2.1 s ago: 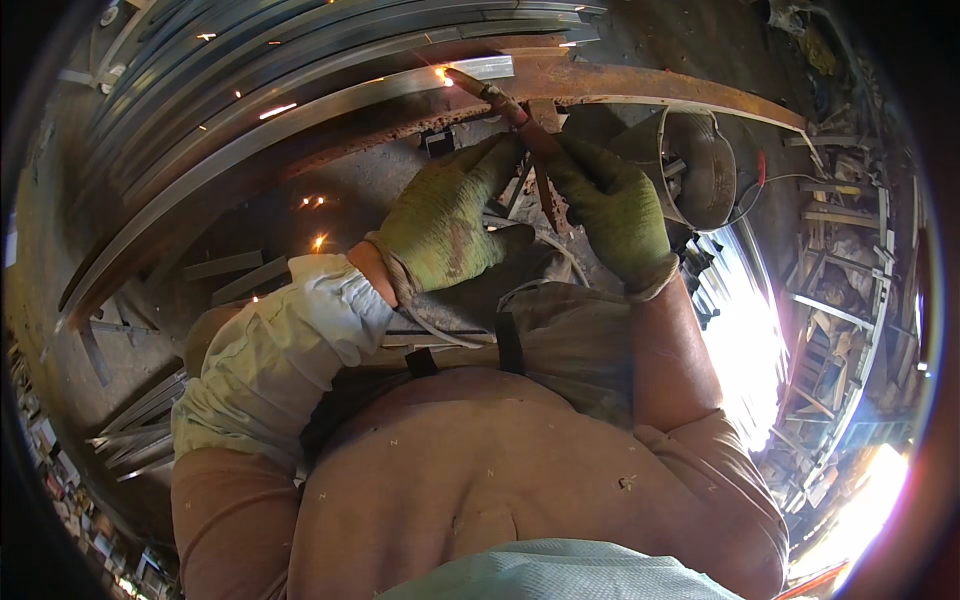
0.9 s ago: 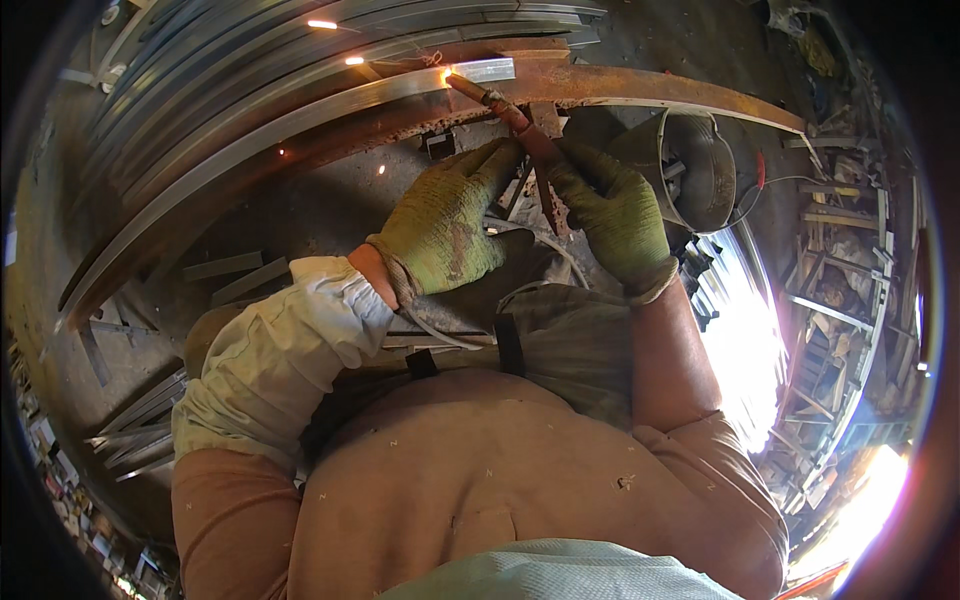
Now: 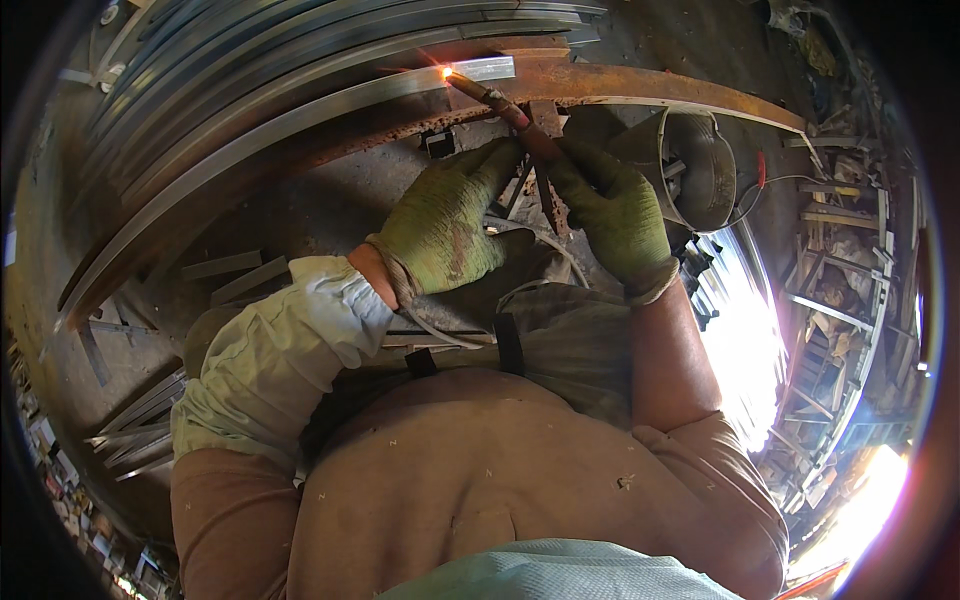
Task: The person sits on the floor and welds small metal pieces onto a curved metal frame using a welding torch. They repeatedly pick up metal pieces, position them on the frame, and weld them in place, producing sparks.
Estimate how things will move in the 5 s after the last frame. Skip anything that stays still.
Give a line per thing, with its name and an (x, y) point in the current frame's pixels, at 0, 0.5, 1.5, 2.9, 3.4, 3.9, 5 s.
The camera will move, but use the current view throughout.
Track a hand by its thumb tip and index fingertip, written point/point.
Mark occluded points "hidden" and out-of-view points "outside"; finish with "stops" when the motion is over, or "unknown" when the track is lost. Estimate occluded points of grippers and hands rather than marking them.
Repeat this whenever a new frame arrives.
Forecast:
welding torch with red handle: (535, 138) (535, 137) (534, 135) (535, 133) (578, 107) (602, 92) (600, 98)
left hand: (517, 241)/(522, 143) (513, 239)/(521, 143) (518, 239)/(521, 141) (520, 237)/(523, 138) (458, 177)/(469, 95) (290, 131)/(273, 100) (304, 133)/(294, 102)
right hand: (553, 166)/(549, 146) (550, 168)/(547, 150) (551, 167)/(549, 147) (551, 159)/(544, 143) (592, 140)/(588, 116) (622, 125)/(607, 106) (620, 123)/(605, 114)

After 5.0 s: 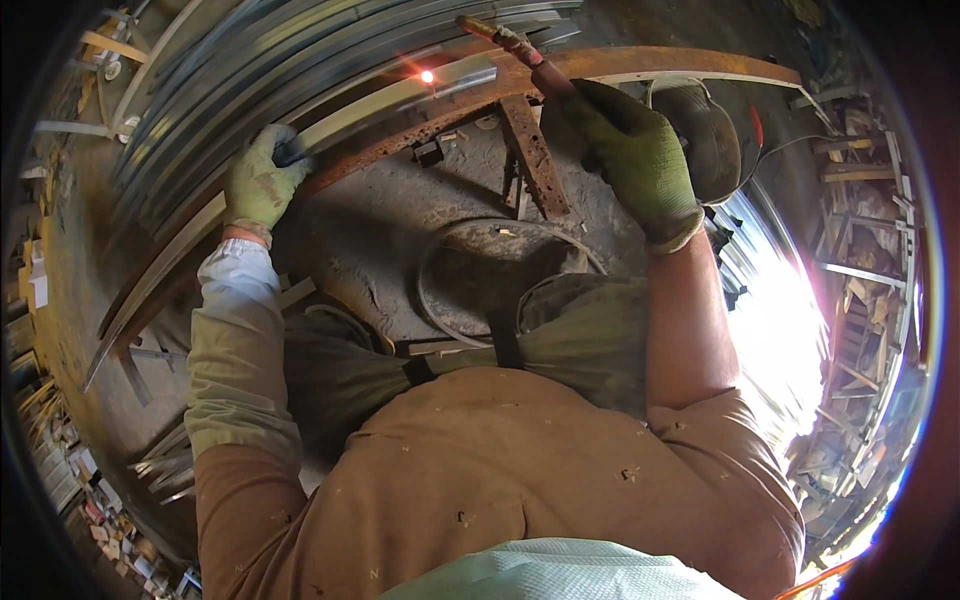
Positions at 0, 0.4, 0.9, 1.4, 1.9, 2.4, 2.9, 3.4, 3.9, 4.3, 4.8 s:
welding torch with red handle: (550, 79) (542, 84) (539, 88) (540, 88) (536, 96) (535, 100) (541, 101) (538, 109) (534, 117) (549, 105) (552, 100)
long silver square metal tube: (315, 138) (319, 137) (319, 138) (316, 138) (319, 133) (322, 132) (324, 133) (322, 133) (356, 128) (345, 136) (331, 142)
left hand: (308, 162)/(294, 135) (309, 160)/(299, 141) (309, 156)/(299, 135) (303, 161)/(295, 126) (307, 153)/(299, 123) (307, 153)/(300, 129) (302, 146)/(300, 128) (307, 146)/(301, 124) (356, 133)/(344, 111) (334, 165)/(324, 131) (333, 154)/(323, 127)
right hand: (569, 97)/(565, 94) (558, 102)/(557, 97) (556, 105)/(556, 101) (558, 108)/(552, 99) (552, 111)/(547, 106) (552, 114)/(547, 114) (556, 121)/(554, 113) (555, 128)/(560, 122) (549, 134)/(553, 126) (568, 123)/(561, 108) (570, 118)/(567, 113)

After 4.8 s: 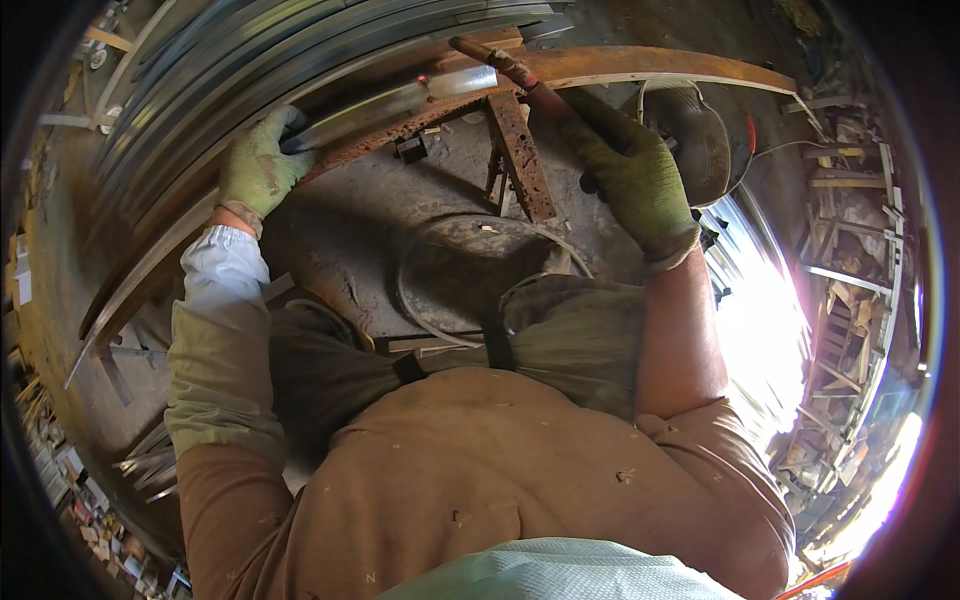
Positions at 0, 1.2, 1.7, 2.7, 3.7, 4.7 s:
welding torch with red handle: (546, 100) (524, 111) (511, 105) (509, 105) (510, 109) (515, 113)
long silver square metal tube: (312, 136) (284, 130) stops
left hand: (314, 149)/(305, 120) (496, 196)/(493, 110) (508, 194)/(497, 100) (509, 196)/(498, 99) (499, 203)/(491, 104) (509, 209)/(501, 109)
right hand: (564, 121)/(560, 114) (536, 117)/(541, 128) (528, 116)/(535, 117) (524, 115)/(527, 116) (523, 124)/(527, 119) (525, 126)/(530, 126)

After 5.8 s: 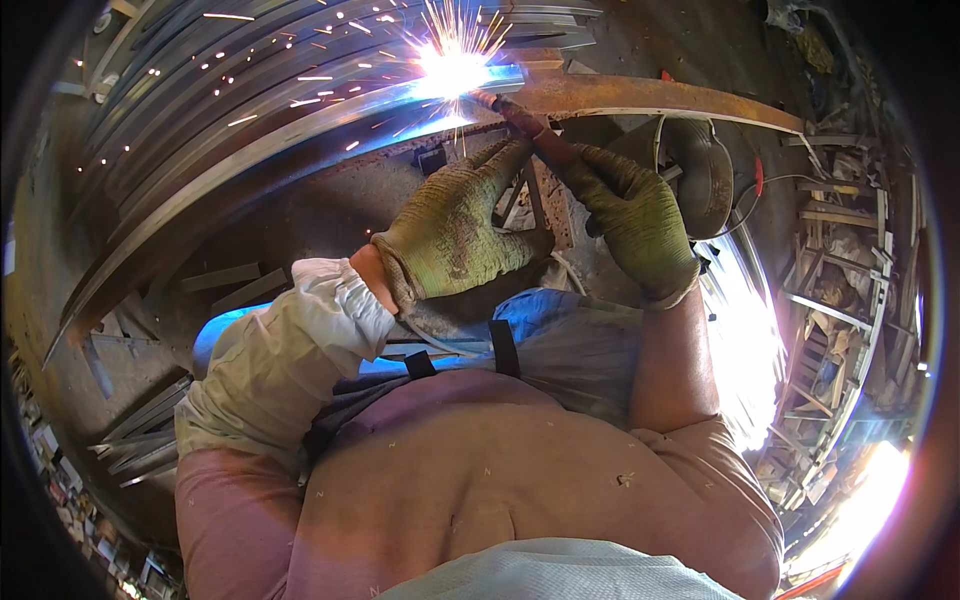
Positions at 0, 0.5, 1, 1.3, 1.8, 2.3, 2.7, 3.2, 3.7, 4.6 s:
welding torch with red handle: (552, 145) (551, 147) (555, 146) (553, 149) (557, 148) (611, 141) (596, 170) (490, 183) (454, 182) (497, 212)
long silver square metal tube: (305, 132) (305, 132) (305, 132) (305, 132) (305, 132) (305, 132) (305, 132) (264, 133) (256, 134) (293, 172)
left hand: (540, 242)/(538, 142) (539, 246)/(536, 145) (544, 248)/(547, 138) (541, 248)/(535, 144) (539, 250)/(534, 145) (493, 289)/(524, 224) (401, 258)/(412, 190) (208, 182)/(190, 138) (215, 205)/(184, 162) (199, 213)/(189, 194)
right hand: (562, 162)/(557, 154) (564, 164)/(561, 157) (571, 159)/(565, 159) (567, 164)/(560, 163) (572, 164)/(566, 159) (629, 173)/(615, 161) (618, 202)/(606, 183) (500, 194)/(471, 170) (469, 227)/(434, 169) (576, 129)/(566, 101)

